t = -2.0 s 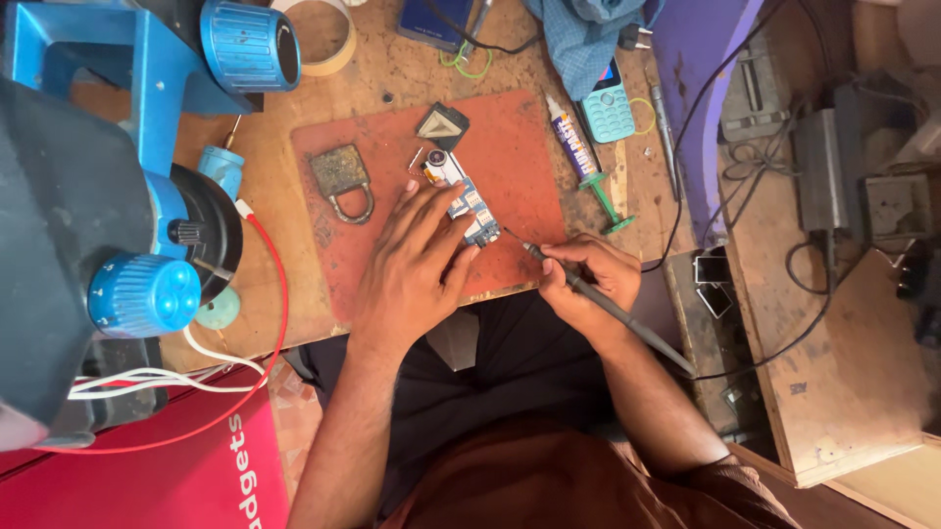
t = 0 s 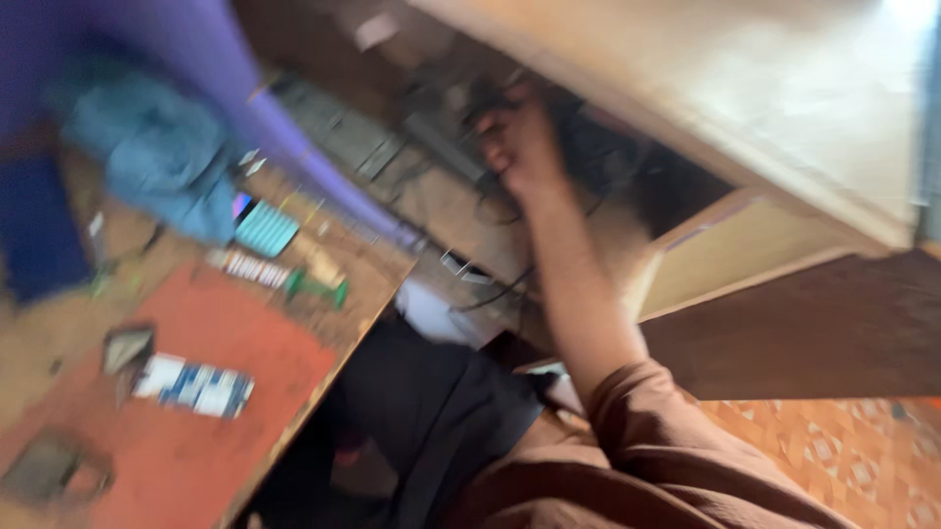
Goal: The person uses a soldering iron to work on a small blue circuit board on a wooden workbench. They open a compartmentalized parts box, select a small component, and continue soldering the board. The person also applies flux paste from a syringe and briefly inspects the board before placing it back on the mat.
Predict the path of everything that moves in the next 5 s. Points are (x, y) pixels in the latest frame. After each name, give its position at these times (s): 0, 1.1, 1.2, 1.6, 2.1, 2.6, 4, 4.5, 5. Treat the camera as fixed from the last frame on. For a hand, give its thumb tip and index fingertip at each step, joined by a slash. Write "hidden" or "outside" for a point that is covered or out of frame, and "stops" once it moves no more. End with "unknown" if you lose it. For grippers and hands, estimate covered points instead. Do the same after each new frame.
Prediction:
black soldering iron: (497, 109) hidden hidden hidden (483, 87) (483, 87) (483, 87) hidden hidden
clear compartment parts box: hidden (279, 437) (284, 437) (283, 450) (287, 438) (286, 491) (357, 485) (373, 494) (368, 508)
left hand: (275, 500)/(259, 487) outside outside outside outside outside outside outside unknown
right hand: (522, 87)/(506, 88) (380, 376)/(377, 331) (372, 382)/(374, 321) (355, 376)/(371, 344) (362, 385)/(356, 324) (425, 399)/(388, 366) (534, 435)/(500, 391) (525, 362)/(486, 362) (505, 419)/(475, 374)

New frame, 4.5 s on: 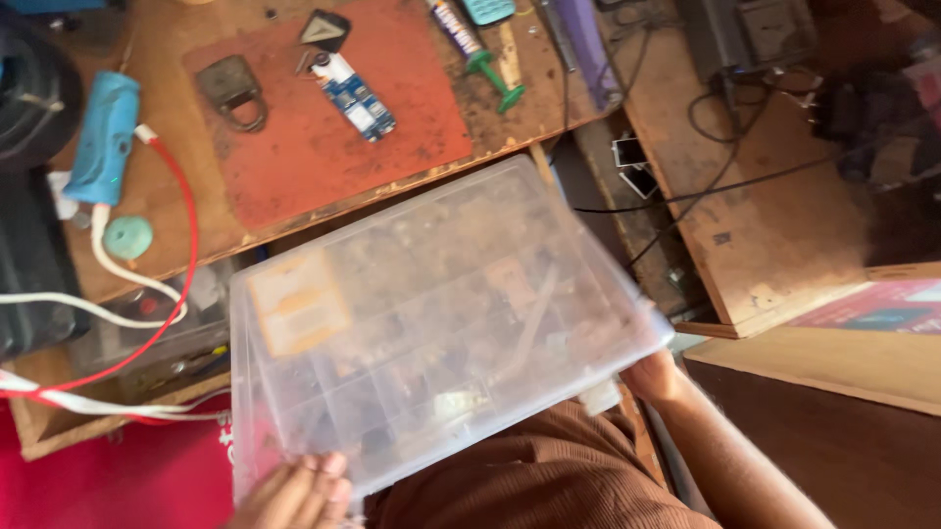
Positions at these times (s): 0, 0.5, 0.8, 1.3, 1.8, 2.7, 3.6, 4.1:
clear compartment parts box: (434, 331) (415, 341) (403, 352) (387, 369) stops
small white and yellow component case: (510, 282) (510, 282) (510, 282) (499, 321) (471, 346) (451, 343) (454, 347) (436, 348)
right hand: (632, 317)/(585, 295) (575, 352)/(569, 298) (600, 322)/(590, 288) (519, 343)/(505, 331) (501, 345)/(502, 343) (484, 333)/(458, 338) (488, 344)/(472, 353) (501, 344)/(494, 357)

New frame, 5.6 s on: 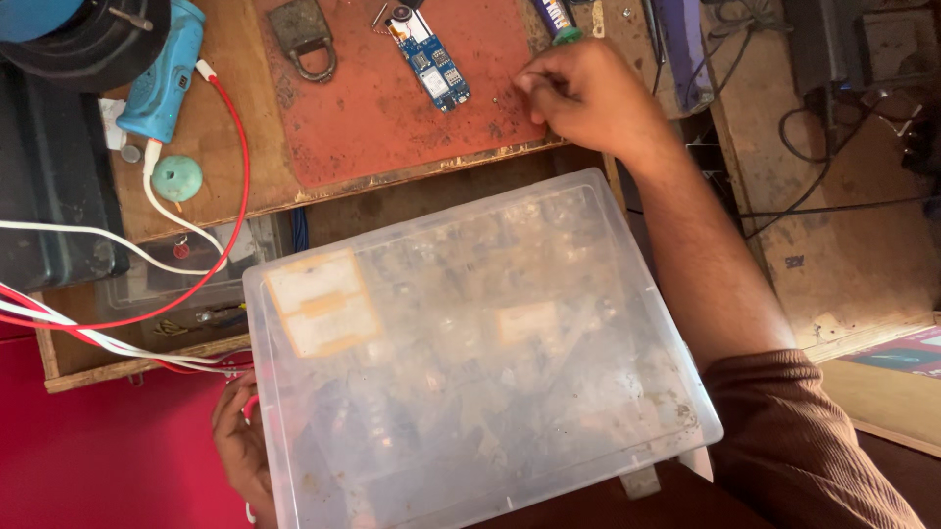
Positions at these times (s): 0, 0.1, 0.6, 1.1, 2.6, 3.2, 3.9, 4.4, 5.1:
clear compartment parts box: (470, 356) (468, 357) (466, 316) (470, 297) (475, 273) (450, 230) (443, 157) stops
left hand: (271, 443)/(244, 382) (280, 429)/(250, 381) (333, 455)/(250, 372) (341, 420)/(331, 405) (388, 386)/(315, 363) (374, 305)/(291, 273) (397, 237)/(378, 265) (473, 168)/(465, 130) (466, 179)/(462, 163)
right hand: (532, 85)/(526, 92) (573, 96)/(560, 96) (672, 345)/(655, 267) (656, 313)/(635, 305) (610, 315)/(630, 266) (559, 249)/(601, 190) (504, 133)/(504, 115) (489, 165)/(481, 153) (498, 171)/(490, 159)

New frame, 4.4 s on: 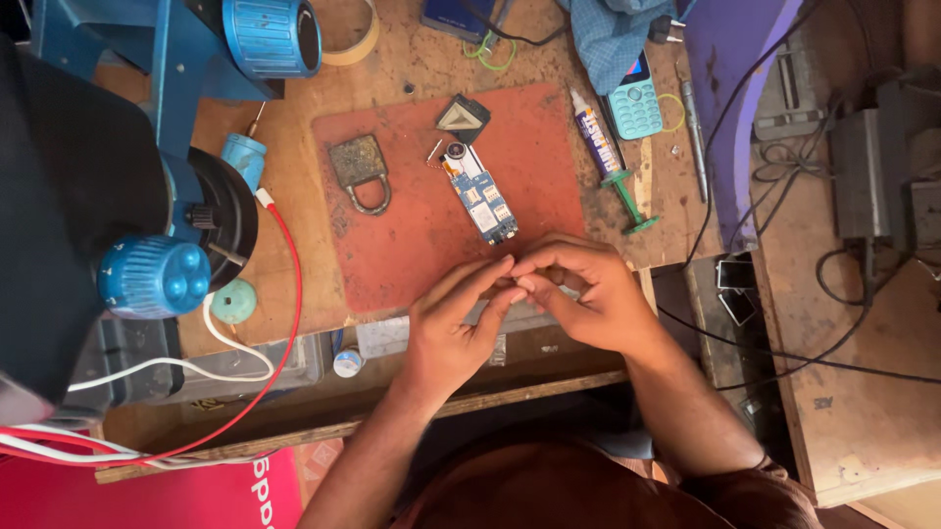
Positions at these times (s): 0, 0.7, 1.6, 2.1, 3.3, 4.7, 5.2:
small blue circuit board: (479, 194) (479, 194) (479, 194) (479, 194) (467, 207) stops
flux paste syringe with green plunger: (609, 160) (609, 160) (609, 160) (609, 160) (611, 153) (556, 237) (556, 236)
left hand: (512, 292)/(509, 259) (504, 301)/(502, 289) (496, 298)/(495, 289) (499, 299)/(498, 290) (453, 264)/(446, 257) (458, 276)/(450, 271) (459, 273)/(451, 268)
right hand: (528, 285)/(521, 274) (537, 292)/(530, 279) (523, 303)/(521, 297) (521, 289)/(520, 287) (647, 197)/(599, 169) (648, 201)/(571, 260) (647, 206)/(573, 261)

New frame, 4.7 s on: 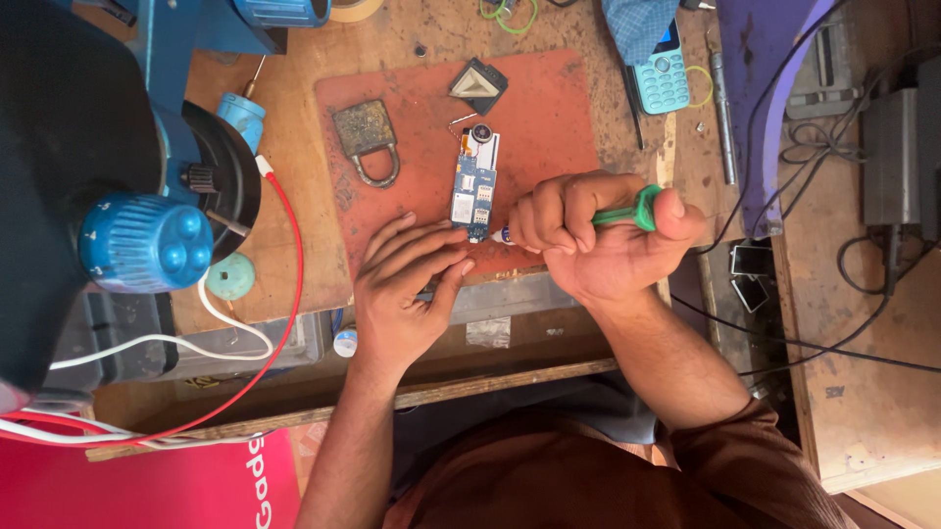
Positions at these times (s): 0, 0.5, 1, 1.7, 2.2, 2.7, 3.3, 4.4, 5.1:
flux paste syringe with green plunger: (576, 225) (576, 223) (571, 231) (699, 165) (740, 91) stops
left hand: (468, 259)/(460, 254) (469, 256)/(462, 251) (467, 256)/(461, 249) (473, 251)/(470, 241) (472, 249)/(467, 239) (479, 252)/(476, 240) stops
right hand: (683, 191)/(591, 250) (681, 197)/(593, 251) (676, 213)/(593, 260) (658, 245)/(664, 226) outside/(926, 242) outside outside (812, 274)/(823, 269) (815, 275)/(823, 270)

